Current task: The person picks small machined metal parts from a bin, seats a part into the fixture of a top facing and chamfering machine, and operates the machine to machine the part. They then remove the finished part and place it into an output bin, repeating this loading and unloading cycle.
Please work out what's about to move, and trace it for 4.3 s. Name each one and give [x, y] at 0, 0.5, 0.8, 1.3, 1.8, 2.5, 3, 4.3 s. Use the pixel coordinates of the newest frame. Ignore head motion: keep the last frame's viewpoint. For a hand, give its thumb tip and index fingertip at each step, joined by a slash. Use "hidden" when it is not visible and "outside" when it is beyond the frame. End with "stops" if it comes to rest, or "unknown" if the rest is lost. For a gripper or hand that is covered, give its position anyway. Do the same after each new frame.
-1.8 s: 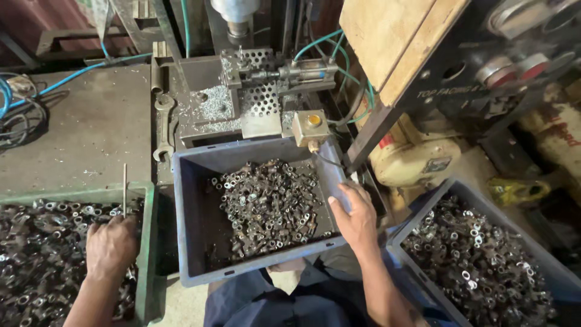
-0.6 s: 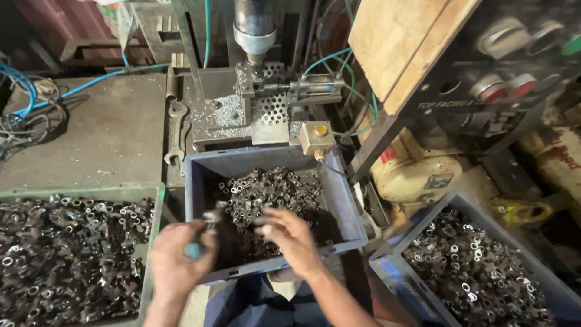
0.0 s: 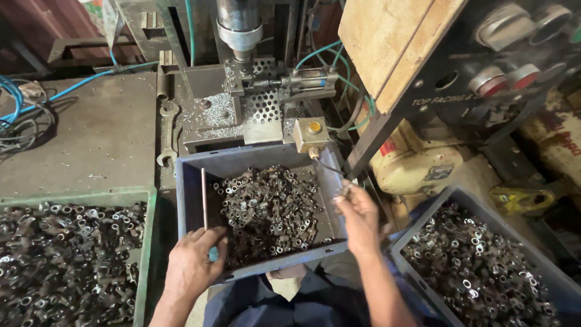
blue-handled screwdriver: [206, 218] [203, 220] [199, 217] [200, 215] [203, 214] [242, 95] [207, 168] [218, 178]
small metal rocker part: [345, 192] [344, 183] [347, 183] [348, 185] [333, 195] [330, 196] [331, 189] [248, 82]
left hand: [224, 240]/[223, 230] [219, 242]/[220, 231] [217, 242]/[218, 230] [213, 240]/[193, 204] [211, 217]/[208, 204] [221, 96]/[218, 96] [209, 175]/[210, 164] [216, 192]/[217, 180]
right hand: [339, 198]/[341, 183] [348, 195]/[351, 185] [346, 196]/[347, 186] [353, 194]/[358, 183] [336, 206]/[338, 199] [331, 208]/[333, 199] [335, 195]/[334, 188] [311, 134]/[320, 121]

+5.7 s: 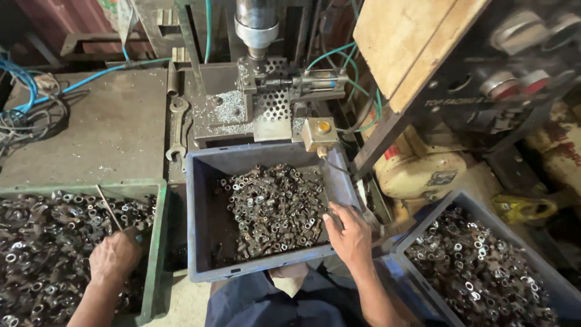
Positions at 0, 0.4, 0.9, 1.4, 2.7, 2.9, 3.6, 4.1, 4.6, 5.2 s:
blue-handled screwdriver: [118, 221] [99, 217] [250, 206] [212, 208] [214, 186] [220, 127] [247, 86] [223, 195] [227, 196] [224, 187]
small metal rocker part: [261, 81] [261, 81] [261, 81] [261, 81] [261, 81] [261, 81] [264, 85] [255, 161] hidden hidden
small metal rocker part: hidden [143, 234] [277, 233] [355, 191] [348, 197] [345, 196] [339, 200] [305, 154] [271, 91] [264, 85]
left hand: [134, 239]/[135, 237] [140, 230]/[134, 226] [271, 240]/[272, 226] [224, 233]/[227, 221] [221, 186]/[219, 175] [226, 131]/[227, 118] [230, 92]/[232, 88] [222, 203]/[222, 192] [227, 206]/[229, 193] [222, 203]/[222, 191]
right hand: [327, 215]/[331, 203] [319, 221]/[320, 208] [283, 229]/[272, 222] [355, 199]/[358, 192] [346, 204]/[349, 198] [340, 205]/[342, 199] [333, 212]/[336, 205] [315, 162]/[311, 155] [281, 91]/[282, 91] [321, 140]/[328, 126]

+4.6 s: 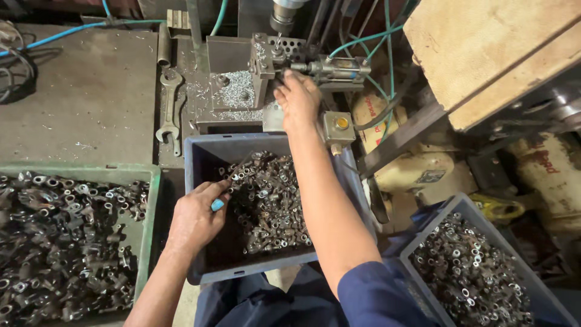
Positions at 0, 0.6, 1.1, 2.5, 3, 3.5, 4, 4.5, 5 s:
blue-handled screwdriver: [227, 186] [223, 177] [221, 173] [117, 186] [106, 220] [104, 231] [100, 258] [122, 247] [264, 212]
small metal rocker part: hidden hidden [270, 156] [321, 190] [325, 194] [313, 227] hidden hidden hidden
small metal rocker part: hidden hidden hidden hidden hidden hidden hidden [161, 232] [298, 227]
left hand: [226, 197]/[229, 183] [221, 194]/[222, 181] [219, 193]/[221, 176] [122, 205]/[125, 198] [109, 254]/[109, 249] [96, 265]/[91, 273] [96, 276]/[102, 262] [151, 246]/[146, 233] [259, 245]/[263, 228]
right hand: [289, 73]/[289, 73] [332, 133]/[341, 119] [273, 158]/[270, 147] [326, 196]/[331, 184] [332, 203]/[334, 189] [307, 230]/[309, 214] [306, 227]/[308, 213] [273, 238]/[269, 221] [301, 214]/[292, 205]

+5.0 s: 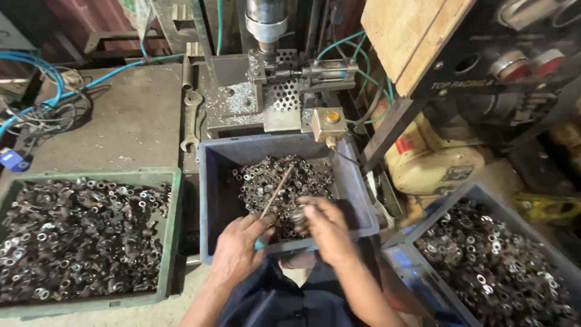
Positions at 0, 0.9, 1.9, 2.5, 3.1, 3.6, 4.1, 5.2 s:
blue-handled screwdriver: [271, 204] [262, 83] [241, 166] [241, 166] [241, 165] [236, 162] [123, 188] [112, 201]
small metal rocker part: [300, 216] [337, 196] [282, 85] [281, 79] [272, 72] stops
left hand: [267, 235]/[270, 219] [246, 85]/[245, 85] [237, 180]/[237, 167] [238, 181]/[237, 168] [236, 183]/[239, 168] [233, 182]/[235, 170] [129, 211]/[130, 200] [139, 215]/[131, 213]
right hand: [308, 208]/[300, 201] [335, 206]/[335, 197] [293, 85]/[295, 87] [291, 80]/[291, 83] [335, 126]/[343, 117] [331, 176]/[346, 152] [329, 208]/[337, 191] [332, 209]/[337, 196]

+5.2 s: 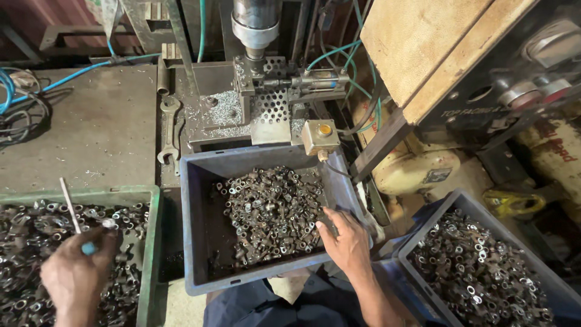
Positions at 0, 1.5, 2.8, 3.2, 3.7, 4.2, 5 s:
blue-handled screwdriver: [76, 221] [219, 223] [235, 105] [213, 104] [221, 204] [224, 208] [224, 203]
small metal rocker part: [109, 225] [296, 233] [342, 197] [341, 196] [292, 142] [268, 87] [259, 82]
left hand: [109, 235]/[100, 233] [226, 245]/[225, 239] [223, 108]/[225, 104] [222, 118]/[218, 106] [219, 222]/[221, 211] [222, 232]/[226, 214] [222, 225]/[225, 212]
right hand: [321, 222]/[326, 208] [297, 231]/[296, 226] [339, 204]/[339, 200] [338, 204]/[339, 197] [301, 144]/[296, 137] [277, 89]/[278, 88] [320, 139]/[328, 127]

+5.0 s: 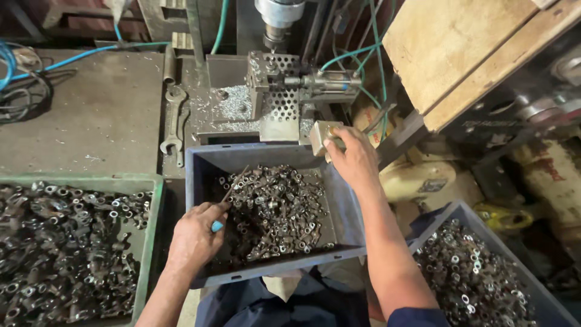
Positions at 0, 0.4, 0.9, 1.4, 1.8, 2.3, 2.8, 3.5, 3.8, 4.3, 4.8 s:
blue-handled screwdriver: [227, 198] [221, 192] [124, 195] [114, 213] [108, 214] [98, 210] [100, 211] [211, 212] [233, 216] [225, 175] [261, 92]
small metal rocker part: hidden hidden hidden hidden hidden hidden hidden [254, 238] [271, 237] [341, 207] [326, 210]
left hand: [223, 220]/[227, 206] [221, 213]/[222, 202] [129, 223]/[128, 218] [118, 241]/[121, 243] [113, 242]/[108, 253] [112, 238]/[108, 248] [112, 235]/[107, 250] [247, 240]/[247, 230] [264, 246]/[261, 233] [230, 171]/[235, 156] [242, 90]/[239, 92]
right hand: [327, 141]/[335, 130] [327, 192]/[341, 170] [327, 219]/[336, 206] [328, 220]/[335, 208] [327, 221]/[335, 209] [327, 223]/[334, 209] [326, 223]/[333, 209] [266, 251]/[265, 218] [274, 249]/[270, 232] [334, 213]/[339, 197] [331, 218]/[331, 210]

